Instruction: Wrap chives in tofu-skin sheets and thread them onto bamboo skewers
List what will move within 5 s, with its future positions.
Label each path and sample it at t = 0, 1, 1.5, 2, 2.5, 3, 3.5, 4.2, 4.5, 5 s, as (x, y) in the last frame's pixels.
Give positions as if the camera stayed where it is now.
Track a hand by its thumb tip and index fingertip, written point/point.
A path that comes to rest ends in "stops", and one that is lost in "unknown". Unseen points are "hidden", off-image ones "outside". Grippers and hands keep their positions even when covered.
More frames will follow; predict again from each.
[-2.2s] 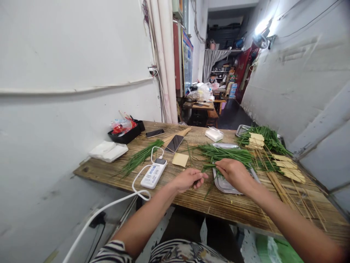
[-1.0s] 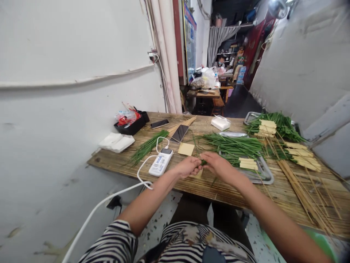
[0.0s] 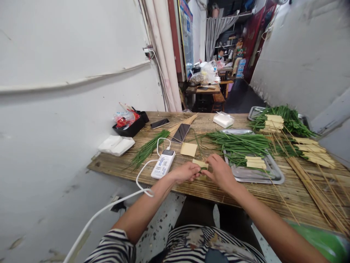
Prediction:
left hand: (206, 169)/(199, 175) (197, 173)/(201, 175) (195, 177)/(200, 174) (196, 174)/(198, 175) (193, 173)/(196, 174) (199, 182)/(203, 180) (199, 180)/(203, 179) (199, 179)/(201, 179) (199, 179)/(200, 179) (200, 176)/(198, 181)
right hand: (203, 169)/(204, 167) (202, 174)/(200, 176) (201, 175)/(201, 178) (202, 175)/(202, 178) (203, 175)/(202, 179) (203, 174)/(204, 180) (205, 172)/(203, 175) (201, 176)/(203, 182) (200, 177)/(204, 183) (200, 176)/(202, 181)

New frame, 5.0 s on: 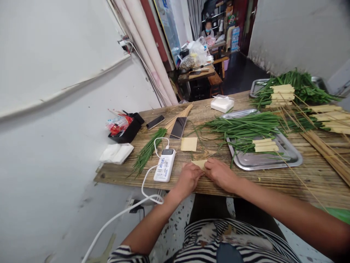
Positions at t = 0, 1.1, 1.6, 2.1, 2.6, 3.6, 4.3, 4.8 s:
left hand: (204, 172)/(204, 177) (202, 176)/(205, 173) (202, 174)/(205, 174) (203, 175)/(204, 173) (203, 173)/(203, 173) (203, 172)/(203, 174) (201, 170)/(203, 173) (199, 172)/(203, 170)

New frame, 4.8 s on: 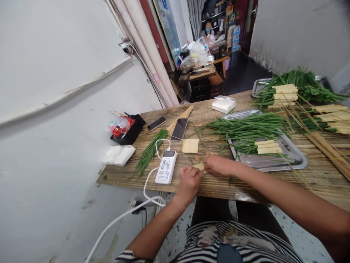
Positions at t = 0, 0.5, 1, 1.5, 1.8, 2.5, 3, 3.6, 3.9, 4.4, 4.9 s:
yellow tofu-skin sheet: (199, 167) (201, 166) (198, 167) (199, 166) (203, 165) (201, 164) (200, 161) (200, 158) (204, 162) stops
skewer with tofu-chive rolls: (269, 147) (269, 147) (269, 147) (269, 147) (269, 147) (269, 147) (269, 147) (269, 147) (269, 147) (269, 147) (287, 144)
left hand: (201, 175)/(205, 172) (202, 172)/(204, 175) (202, 179)/(206, 172) (200, 180)/(205, 171) (199, 179)/(205, 171) (198, 178)/(204, 170) (196, 174)/(202, 165) (201, 166)/(203, 164) stops
right hand: (206, 169)/(210, 174) (206, 174)/(208, 176) (205, 172)/(208, 175) (209, 177)/(203, 171) (210, 184)/(203, 173) (209, 181)/(202, 169) (208, 174)/(201, 164) (205, 169)/(199, 160) (234, 159)/(224, 147) (298, 174)/(292, 165) (340, 190)/(328, 169)

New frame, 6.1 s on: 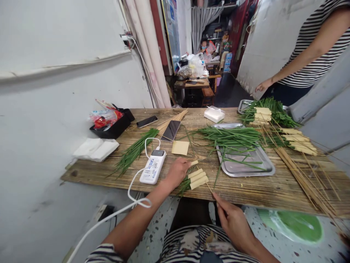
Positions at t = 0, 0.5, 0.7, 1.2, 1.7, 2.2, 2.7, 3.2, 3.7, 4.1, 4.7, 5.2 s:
skewer with tofu-chive rolls: (198, 179) (198, 178) (197, 178) (197, 178) (197, 178) (197, 177) (197, 175) (196, 174) (195, 171) (197, 168) (201, 166) (201, 167)
left hand: (191, 165)/(191, 168) (191, 164)/(190, 167) (192, 164)/(190, 167) (191, 164)/(191, 168) (191, 163)/(190, 168) (191, 164)/(189, 169) (192, 163)/(190, 170) (191, 163)/(191, 169) (190, 163)/(193, 167) (191, 174)/(190, 162) (200, 174)/(197, 167) (201, 175)/(198, 167)
right hand: (220, 205)/(210, 192) (220, 205)/(210, 192) (219, 204)/(210, 192) (219, 203)/(209, 191) (218, 203)/(209, 191) (218, 201)/(209, 190) (217, 200)/(208, 189) (217, 197)/(207, 187) (215, 192)/(207, 184) (217, 189)/(210, 180) (309, 187)/(303, 189) (328, 204)/(325, 212)

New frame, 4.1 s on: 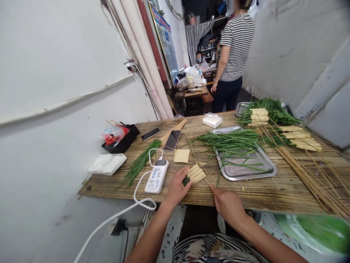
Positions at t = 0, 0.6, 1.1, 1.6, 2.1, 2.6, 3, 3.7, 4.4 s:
bare bamboo skewer: hidden hidden hidden outside (347, 250) (341, 249) (328, 258) (265, 219) (218, 189)
left hand: (191, 180)/(190, 169) (200, 180)/(197, 173) (200, 181)/(197, 173) (200, 181)/(198, 173) (202, 182)/(198, 170) outside outside (274, 226)/(282, 237) (197, 174)/(196, 169)
right hand: (217, 194)/(210, 185) (309, 185)/(305, 189) (336, 203)/(335, 212) (345, 211)/(345, 218) (342, 206)/(337, 210) (342, 206)/(337, 209) outside (299, 237)/(295, 219) (239, 208)/(227, 195)

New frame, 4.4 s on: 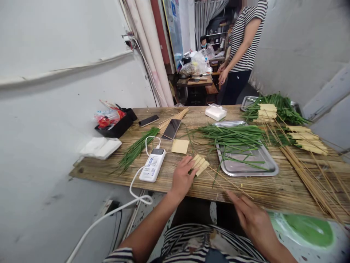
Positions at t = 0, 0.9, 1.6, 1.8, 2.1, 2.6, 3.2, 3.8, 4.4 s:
left hand: (196, 167)/(196, 161) (198, 172)/(197, 166) stops
right hand: (238, 204)/(227, 191) (247, 216)/(234, 200) (247, 216)/(234, 199) (247, 216)/(234, 200) (247, 215)/(234, 200) (248, 218)/(232, 199) (245, 213)/(228, 197) (240, 209)/(224, 194) (236, 204)/(220, 191)

